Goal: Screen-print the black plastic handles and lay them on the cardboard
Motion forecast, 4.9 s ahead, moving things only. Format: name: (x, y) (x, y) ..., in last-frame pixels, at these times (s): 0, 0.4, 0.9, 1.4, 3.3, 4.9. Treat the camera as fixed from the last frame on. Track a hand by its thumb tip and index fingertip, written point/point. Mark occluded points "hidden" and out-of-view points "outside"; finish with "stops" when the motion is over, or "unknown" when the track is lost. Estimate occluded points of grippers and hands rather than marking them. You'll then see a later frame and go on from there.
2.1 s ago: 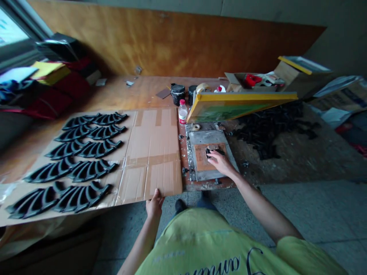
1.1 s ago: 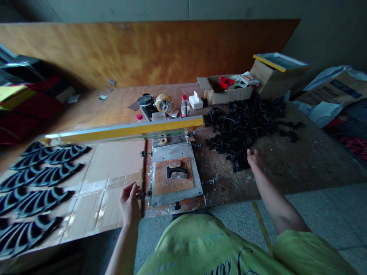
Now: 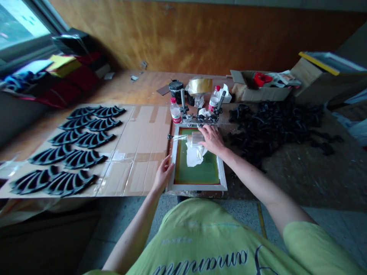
yellow-edged screen printing frame: (198, 159) (196, 158) (196, 158) (197, 142) (199, 157) (201, 124)
small ink-covered squeegee: (198, 140) (192, 156) (193, 164) (193, 127) stops
left hand: (174, 164)/(170, 157) (175, 164)/(173, 159) (174, 164)/(173, 160) (156, 135)/(166, 136) (165, 150)/(171, 150) (152, 117)/(167, 120)
right hand: (200, 142)/(199, 130) (200, 157)/(198, 159) (199, 162)/(197, 163) (224, 126)/(224, 125) (222, 142)/(218, 142) (218, 134)/(221, 136)

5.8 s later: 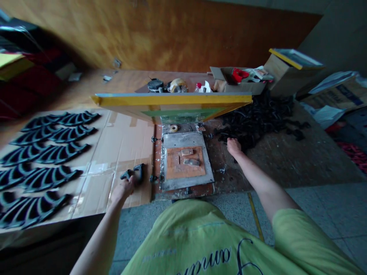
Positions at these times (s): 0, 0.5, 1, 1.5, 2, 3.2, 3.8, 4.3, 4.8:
yellow-edged screen printing frame: (175, 108) (175, 108) (179, 159) (181, 158) (182, 158) (182, 110) (179, 107) (179, 107) (186, 158)
small ink-covered squeegee: (181, 132) (181, 132) (181, 132) (180, 143) (185, 166) hidden hidden hidden (183, 132)
black plastic handle: (158, 167) (126, 177) stops
black plastic handle: (232, 145) (187, 159) hidden hidden hidden (185, 158) (160, 166) (106, 185) (106, 185)
black plastic handle: hidden hidden hidden hidden hidden hidden (236, 155) (190, 160) hidden
right hand: (229, 143)/(227, 142) (194, 155)/(189, 153) unknown

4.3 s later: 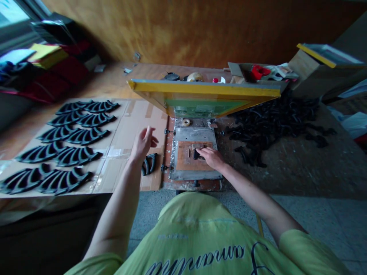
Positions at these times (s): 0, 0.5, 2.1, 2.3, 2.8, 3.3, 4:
yellow-edged screen printing frame: (201, 99) (197, 151) (201, 112) (204, 99) (204, 99) (204, 99) (196, 150)
black plastic handle: (200, 154) hidden (199, 152) (197, 151) (131, 170) (137, 168) (131, 166)
left hand: (148, 119)/(155, 120) (161, 147)/(168, 147) (147, 111)/(161, 113) (170, 127)/(177, 129) (139, 165)/(144, 171) (144, 158)/(141, 167) (163, 148)/(169, 148)
right hand: (204, 154)/(198, 150) (222, 136)/(218, 133) (214, 133)/(217, 135) (201, 152)/(204, 152) (231, 148)/(232, 146) (235, 150)/(235, 144) (219, 142)/(213, 140)

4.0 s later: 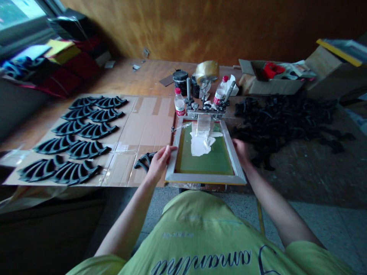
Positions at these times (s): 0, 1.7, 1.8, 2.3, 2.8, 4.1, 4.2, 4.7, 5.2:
yellow-edged screen printing frame: (204, 150) (216, 95) (216, 98) (216, 98) (216, 98) (205, 149) (202, 151) stops
small ink-covered squeegee: (204, 126) (204, 126) (204, 126) (204, 126) (204, 126) (204, 126) (204, 126) (200, 158) (203, 150)
black plastic handle: hidden (204, 151) (203, 151) (133, 169) stops
left hand: (171, 147)/(176, 147) (159, 105)/(172, 105) (175, 123)/(183, 125) (141, 165)/(146, 169) (143, 168)/(144, 177) (170, 141)/(176, 142) (177, 153)/(175, 147) (178, 157)/(177, 153) (178, 157)/(178, 154)
right hand: (227, 143)/(221, 140) (210, 149)/(214, 148) (207, 151)/(210, 152) (250, 159)/(243, 157) (262, 166)/(258, 163) (230, 138)/(226, 135) (225, 131)/(225, 124) (209, 156)/(205, 159) (203, 153)/(200, 152)

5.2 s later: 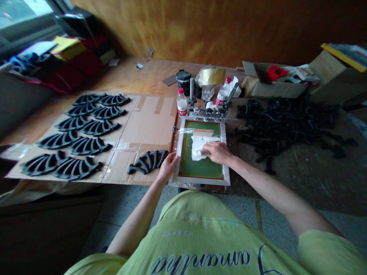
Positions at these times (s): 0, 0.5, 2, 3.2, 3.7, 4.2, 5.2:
yellow-edged screen printing frame: (202, 151) (214, 126) (224, 101) stops
small ink-covered squeegee: (204, 150) (204, 106) (204, 106) (204, 106) (204, 106) (204, 106) hidden
black plastic handle: hidden (206, 152) (130, 161) (220, 146) hidden hidden (206, 146)
white tissue wad: hidden hidden hidden hidden hidden (233, 116) (202, 143)
left hand: (179, 156)/(179, 154) (163, 112)/(175, 117) (141, 173)/(144, 178) (209, 153)/(202, 160) unknown
right hand: (204, 153)/(201, 152) (230, 130)/(232, 131) (148, 164)/(147, 165) (228, 126)/(224, 127) unknown

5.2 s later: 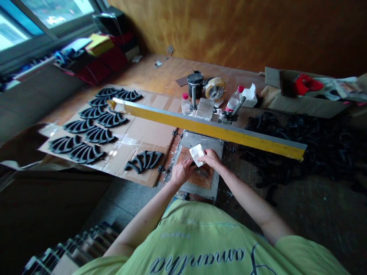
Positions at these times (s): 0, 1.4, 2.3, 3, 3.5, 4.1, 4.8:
black plastic handle: (192, 163) (195, 162) (195, 162) (195, 162) (194, 160) (192, 160) (211, 163)
white tissue wad: (197, 154) (196, 149) (198, 153) (193, 152) (192, 150) (242, 137) hidden
left hand: (195, 166)/(194, 163) (195, 166)/(193, 164) (195, 166)/(193, 165) (195, 166)/(193, 164) (194, 166)/(193, 163) (191, 166)/(189, 163) (208, 170)/(208, 164)
right hand: (197, 161)/(200, 158) (196, 155)/(197, 152) (200, 159)/(201, 160) (194, 155)/(196, 154) (194, 153)/(196, 151) (237, 137)/(237, 136) (245, 169)/(246, 164)

